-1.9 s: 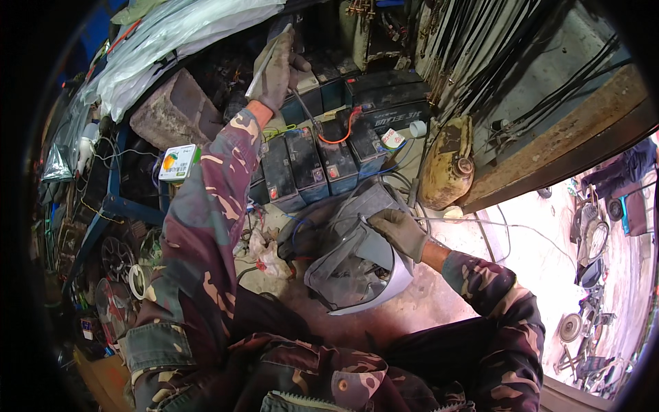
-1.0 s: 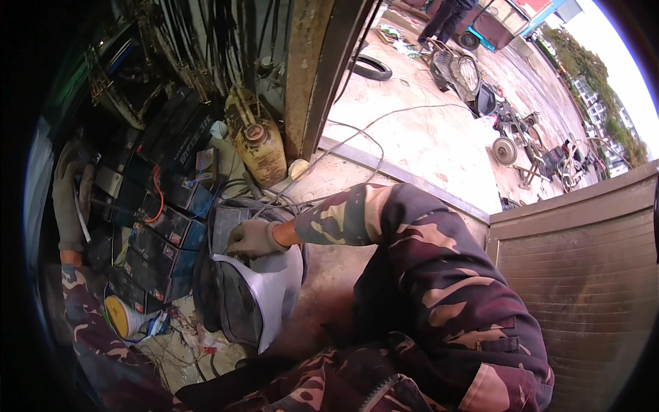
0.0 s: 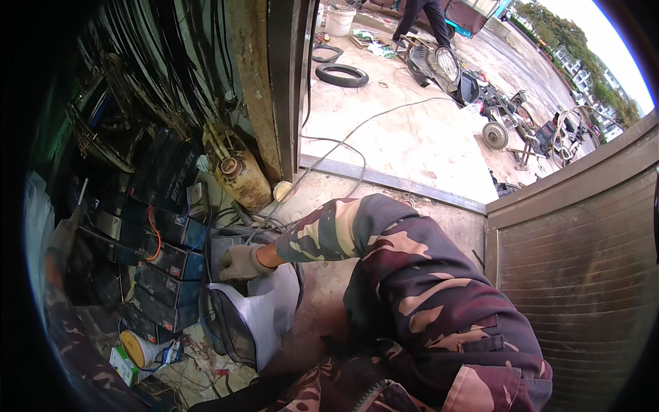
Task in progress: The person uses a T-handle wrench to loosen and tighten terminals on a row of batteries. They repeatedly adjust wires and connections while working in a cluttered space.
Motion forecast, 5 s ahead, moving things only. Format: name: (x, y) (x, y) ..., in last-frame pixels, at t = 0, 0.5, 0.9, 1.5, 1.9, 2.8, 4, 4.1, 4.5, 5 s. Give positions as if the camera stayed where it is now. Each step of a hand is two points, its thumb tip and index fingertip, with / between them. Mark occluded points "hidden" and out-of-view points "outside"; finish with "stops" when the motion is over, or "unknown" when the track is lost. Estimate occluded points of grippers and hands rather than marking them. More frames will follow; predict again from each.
T-handle wrench: (93, 232) (93, 229) (97, 235) (102, 242) (104, 242) (110, 233) (109, 237) (108, 236) (104, 246) (101, 249)
grey scooter headlight fairing: (250, 317) (252, 316) (258, 315) (257, 311) (259, 311) (260, 312) (262, 311) (261, 311) (263, 315) (250, 318)
left hand: (76, 219)/(77, 226) (83, 203)/(87, 207) (76, 203)/(81, 205) (67, 226)/(72, 220) (89, 229)/(92, 218) (114, 229)/(113, 232) (119, 240)/(119, 241) (117, 239)/(116, 241) (116, 242)/(119, 236) (108, 248)/(111, 243)
right hand: (221, 280)/(225, 277) (223, 278)/(226, 277) (219, 280)/(222, 274) (230, 275)/(235, 274) (228, 276)/(232, 275) (229, 273)/(233, 274) (231, 271)/(235, 273) (231, 271)/(235, 273) (229, 276)/(238, 275) (222, 279)/(226, 280)

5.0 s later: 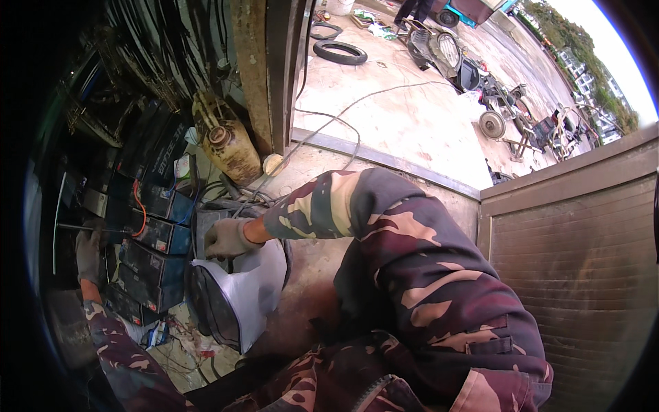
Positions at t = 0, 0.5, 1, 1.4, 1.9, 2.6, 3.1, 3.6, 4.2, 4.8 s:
T-handle wrench: (87, 229) (85, 228) (87, 227) (88, 227) (90, 229) (89, 222) (98, 222) (99, 212) (87, 233) (117, 236)
left hand: (94, 226)/(97, 221) (96, 225)/(97, 220) (99, 222)/(103, 223) (100, 223)/(102, 223) (100, 225)/(102, 225) (98, 220)/(96, 222) (109, 223)/(108, 226) (109, 216)/(108, 219) (101, 223)/(107, 228) (129, 226)/(139, 233)
right hand: (207, 255)/(211, 256) (207, 255)/(212, 256) (206, 256)/(214, 256) (207, 254)/(212, 253) (206, 254)/(212, 254) (208, 254)/(213, 252) (211, 253)/(217, 253) (209, 254)/(214, 253) (208, 242)/(211, 245) (178, 238)/(180, 250)

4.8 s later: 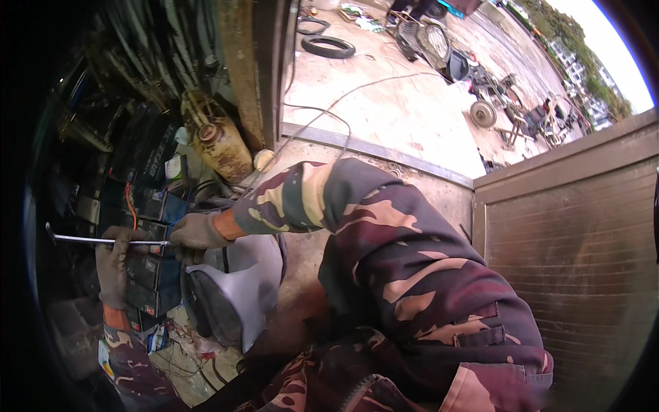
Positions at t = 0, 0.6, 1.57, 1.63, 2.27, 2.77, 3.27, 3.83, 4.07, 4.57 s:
T-handle wrench: (111, 241) (133, 224) (81, 256) (81, 255) (78, 258) (83, 242) (80, 245) (82, 236) stops
left hand: (123, 230)/(133, 236) (75, 225)/(96, 197) (44, 239)/(63, 235) (45, 238)/(63, 234) (53, 248)/(59, 231) (62, 242)/(56, 224) (64, 242)/(62, 233) (80, 231)/(82, 229) (81, 227)/(82, 227) (88, 234)/(87, 238)
right hand: (172, 239)/(174, 251) (196, 229)/(195, 238) (210, 240)/(210, 243) (211, 240)/(211, 243) (210, 245)/(214, 243) (202, 248)/(205, 249) unknown

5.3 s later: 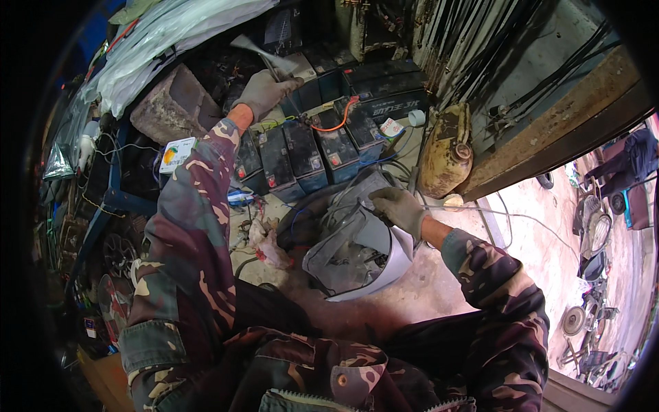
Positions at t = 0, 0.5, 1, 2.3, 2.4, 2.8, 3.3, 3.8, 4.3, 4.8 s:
T-handle wrench: (284, 89) (280, 81) (271, 81) (353, 121) (356, 119) (351, 122) (332, 136) (363, 123) (365, 86) (372, 82)
left hand: (295, 87)/(291, 85) (294, 86)/(289, 89) (288, 70)/(284, 84) (299, 145)/(300, 140) (292, 160)/(294, 155) (262, 194)/(266, 192) (299, 107)/(319, 107) (346, 49)/(367, 73) (357, 57)/(368, 44) (376, 31)/(381, 52)
right hand: (376, 201)/(371, 198) (376, 199)/(371, 198) (374, 193)/(369, 193) (379, 172)/(380, 193) (382, 171)/(383, 193) (376, 170)/(376, 192) (354, 187)/(358, 201) (363, 196)/(368, 189) (375, 223)/(377, 218) (382, 223)/(382, 218)

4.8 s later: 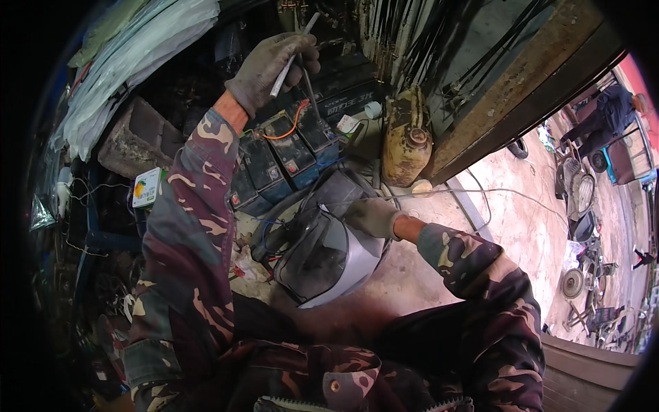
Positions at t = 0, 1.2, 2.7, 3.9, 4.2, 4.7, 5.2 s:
T-handle wrench: (308, 84) (323, 100) (325, 85) (313, 96) (313, 97) (325, 87) (312, 78)
grey scooter headlight fairing: (329, 261) (319, 253) (324, 255) (318, 251) (318, 251) (331, 257) (329, 257)
left hand: (304, 32)/(314, 52) (302, 44)/(320, 50) (325, 68)/(325, 63) (309, 88)/(314, 81) (318, 80)/(310, 80) (335, 89)/(323, 90) (329, 97)/(319, 93)
right hand: (350, 221)/(351, 216) (339, 214)/(338, 211) (341, 211)/(344, 208) (339, 211)/(340, 209) (337, 210)/(339, 207) (348, 213)/(351, 210) (347, 216)/(349, 212)

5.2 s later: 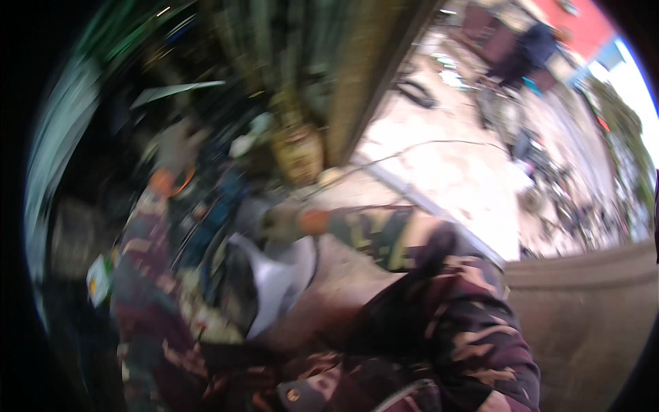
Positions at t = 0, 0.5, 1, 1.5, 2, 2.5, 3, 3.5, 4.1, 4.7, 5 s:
T-handle wrench: (187, 122) (191, 132) (188, 132) (188, 130) (186, 133) (190, 135) (182, 129) (171, 159) (126, 183) (127, 162) (147, 140)
blue jumper wire: hidden hidden hidden hidden hidden hidden hidden (239, 163) (214, 165) (197, 192) (198, 204)
grey scooter headlight fairing: (266, 280) (260, 280) (260, 281) (257, 278) (256, 278) (255, 278) (263, 282) (264, 282) (264, 282) (279, 291) (279, 293)
left hand: (207, 132)/(199, 132) (202, 132)/(200, 136) (202, 133)/(200, 138) (198, 135)/(195, 138) (204, 140)/(204, 141) (206, 141)/(204, 144) (201, 133)/(203, 138) (192, 159)/(202, 162) (140, 180)/(151, 177) (148, 162)/(153, 162) (161, 143)/(166, 141)
right hand: (267, 235)/(270, 230) (262, 233)/(265, 229) (262, 234)/(264, 228) (262, 233)/(264, 230) (260, 233)/(264, 232) (259, 234)/(261, 230) (270, 230)/(274, 226) (248, 175)/(243, 194) (222, 224)/(224, 229) (223, 260)/(227, 238) (229, 265)/(232, 251)

